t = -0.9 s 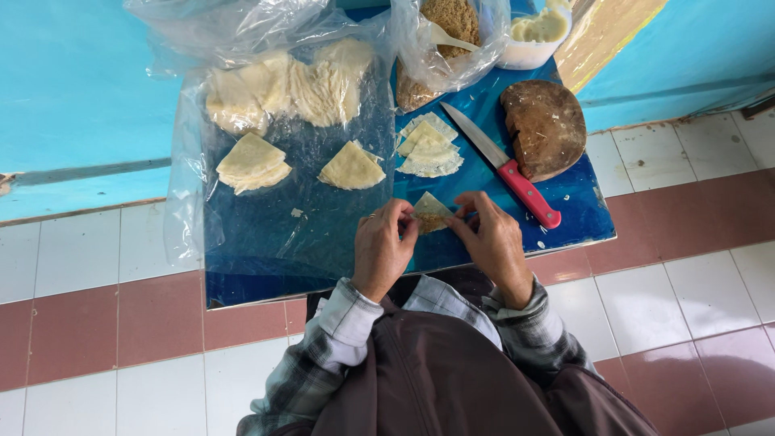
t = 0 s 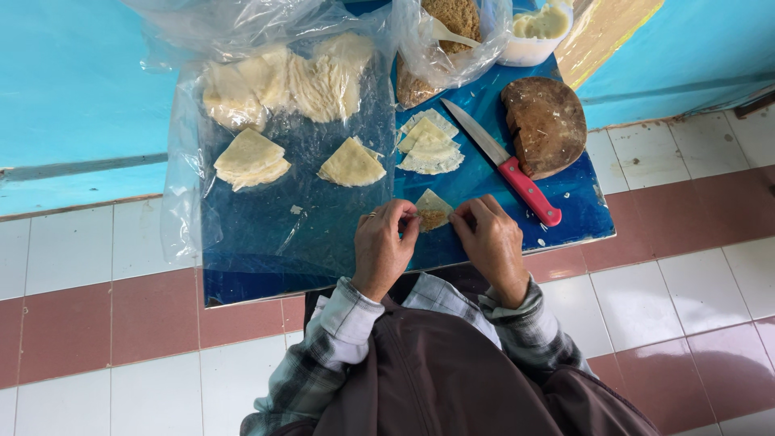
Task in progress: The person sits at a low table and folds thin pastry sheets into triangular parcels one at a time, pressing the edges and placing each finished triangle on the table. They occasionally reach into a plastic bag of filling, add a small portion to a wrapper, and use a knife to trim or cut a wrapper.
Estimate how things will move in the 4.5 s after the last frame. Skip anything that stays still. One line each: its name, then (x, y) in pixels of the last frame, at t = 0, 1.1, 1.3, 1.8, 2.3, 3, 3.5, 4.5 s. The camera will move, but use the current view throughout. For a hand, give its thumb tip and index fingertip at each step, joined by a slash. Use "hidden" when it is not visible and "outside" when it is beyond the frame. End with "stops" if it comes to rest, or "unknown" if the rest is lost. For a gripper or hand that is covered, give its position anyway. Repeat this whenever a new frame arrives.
left hand: (418, 219)/(411, 212) (430, 222)/(425, 212) (424, 233)/(428, 214) (421, 230)/(424, 214) stops
right hand: (452, 215)/(460, 212) (441, 228)/(439, 204) (440, 229)/(436, 216) (448, 224)/(451, 199) (445, 217)/(451, 204) (439, 226)/(439, 211) (438, 215)/(429, 209) (428, 213)/(434, 199)

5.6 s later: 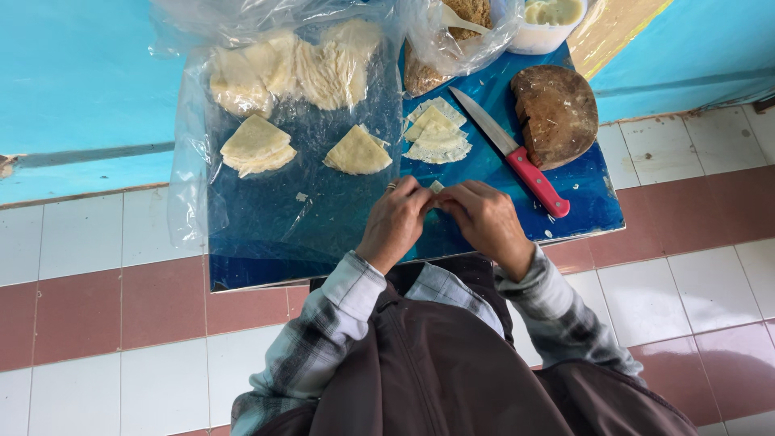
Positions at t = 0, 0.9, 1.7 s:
left hand: (429, 204)/(430, 198) (427, 202)/(425, 193) (423, 185)/(423, 176)
right hand: (440, 207)/(442, 196) (437, 200)/(439, 192) (440, 196)/(432, 176)

